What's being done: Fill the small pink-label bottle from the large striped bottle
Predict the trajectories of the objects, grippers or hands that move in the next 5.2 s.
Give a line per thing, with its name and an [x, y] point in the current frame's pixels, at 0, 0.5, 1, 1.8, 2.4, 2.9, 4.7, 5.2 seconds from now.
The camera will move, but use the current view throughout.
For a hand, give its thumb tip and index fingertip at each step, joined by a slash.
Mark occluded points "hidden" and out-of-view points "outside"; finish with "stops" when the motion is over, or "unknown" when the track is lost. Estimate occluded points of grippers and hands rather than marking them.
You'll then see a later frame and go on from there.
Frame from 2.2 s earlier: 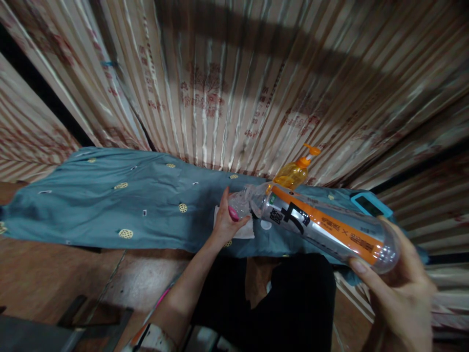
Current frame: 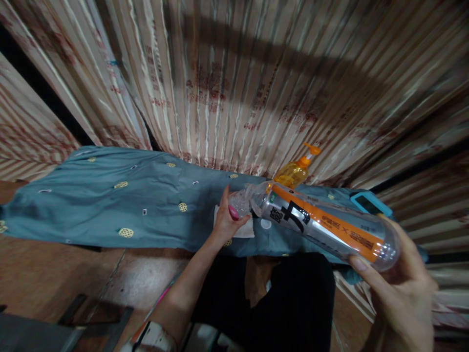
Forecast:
large clear bottle with orange-striped label: [327, 223] [327, 223] [327, 223] [327, 223] [328, 222] [322, 225] [203, 247] [205, 244]
right hand: [339, 249]/[377, 215] [340, 250]/[377, 216] [341, 250]/[377, 216] [340, 254]/[380, 215] [340, 253]/[381, 214] [339, 252]/[370, 223] [233, 258]/[222, 255] [263, 218]/[268, 212]

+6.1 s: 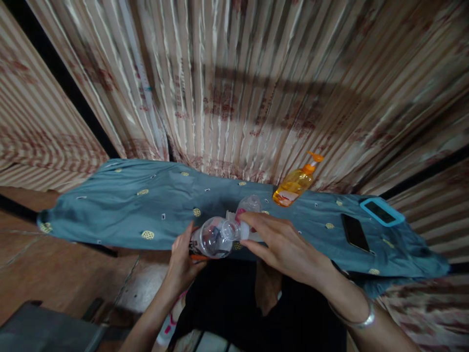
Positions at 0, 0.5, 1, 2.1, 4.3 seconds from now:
large clear bottle with orange-striped label: [213, 240] [199, 231] [195, 222] [197, 198] [203, 197]
white bottle cap: [244, 231] [215, 218] [212, 208] [202, 178] [202, 174]
black bottle cap: [265, 217] [265, 217] [265, 217] [265, 217] [256, 195]
left hand: [206, 254]/[194, 222] [198, 248]/[184, 216] [186, 239]/[177, 209] [205, 214]/[187, 193] [256, 225]/[243, 198]
right hand: [242, 242]/[232, 222] [224, 231]/[213, 219] [211, 218]/[217, 216] [224, 181]/[227, 172] [249, 202]/[251, 195]

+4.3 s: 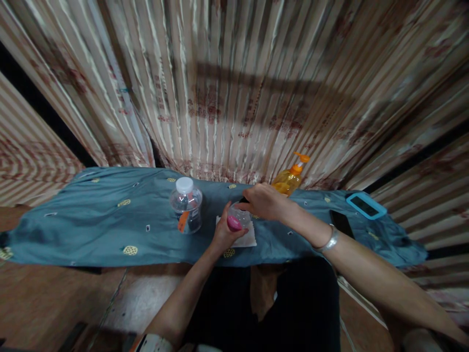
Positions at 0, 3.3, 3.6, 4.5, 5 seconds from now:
small pink-label bottle: [238, 216] hidden [249, 218] [254, 224] [255, 226]
black bottle cap: [244, 200] hidden [248, 207] stops
white paper tissue: [244, 238] [251, 219] [243, 225] [250, 234] [257, 219]
right hand: [237, 209]/[239, 201] [237, 233]/[249, 213] [247, 234]/[247, 217] [241, 227]/[243, 223] [244, 205]/[244, 202]

